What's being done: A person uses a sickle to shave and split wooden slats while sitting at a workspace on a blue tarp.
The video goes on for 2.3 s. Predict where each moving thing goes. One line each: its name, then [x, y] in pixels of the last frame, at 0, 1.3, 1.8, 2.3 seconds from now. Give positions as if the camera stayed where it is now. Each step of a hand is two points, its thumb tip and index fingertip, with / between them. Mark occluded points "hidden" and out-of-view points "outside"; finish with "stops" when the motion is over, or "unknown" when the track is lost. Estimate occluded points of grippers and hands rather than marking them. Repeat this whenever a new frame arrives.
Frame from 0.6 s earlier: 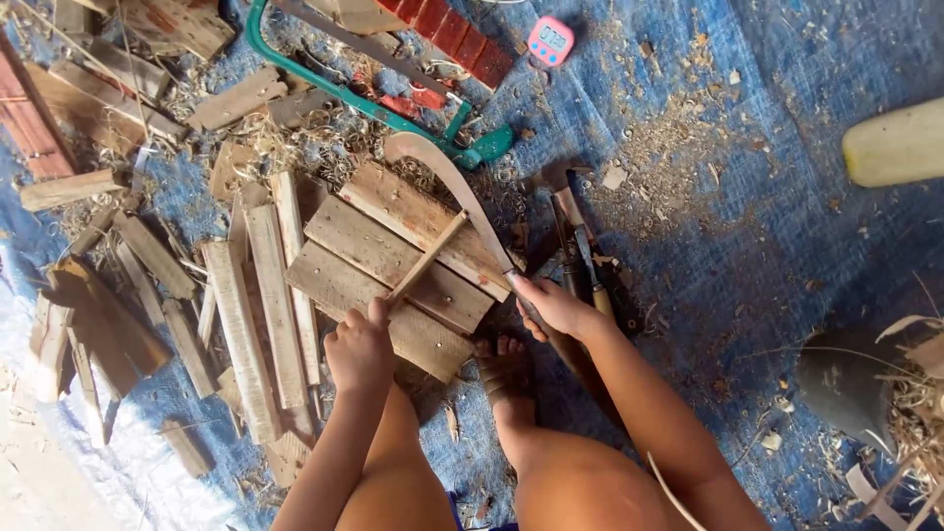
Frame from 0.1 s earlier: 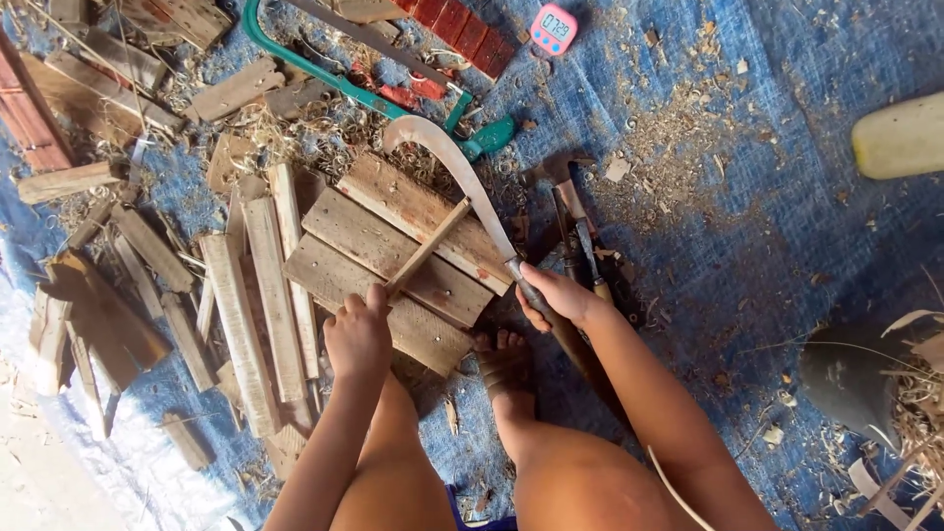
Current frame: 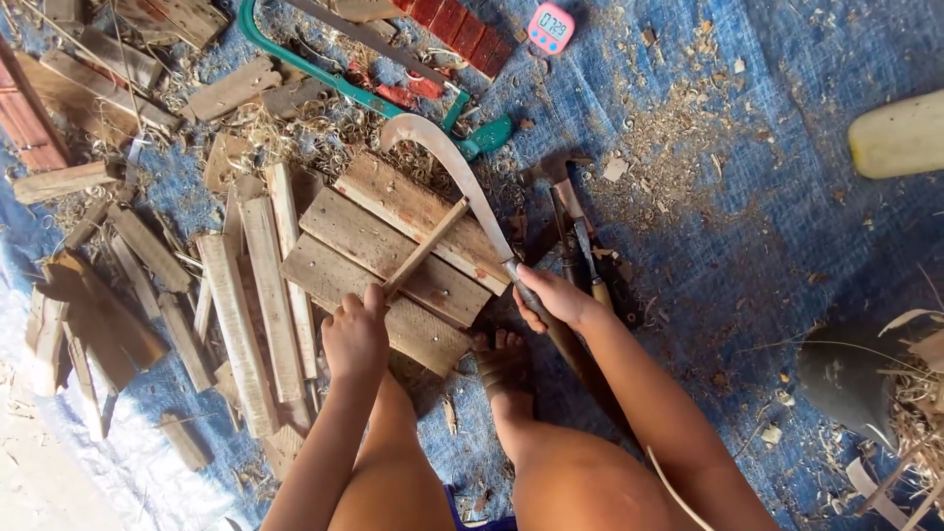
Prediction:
curved sickle with dark handle: [503, 249] [495, 217] [501, 247] [500, 249]
right hand: [515, 269]/[519, 308] [519, 255]/[524, 275] [515, 277]/[528, 295] [516, 276]/[523, 295]

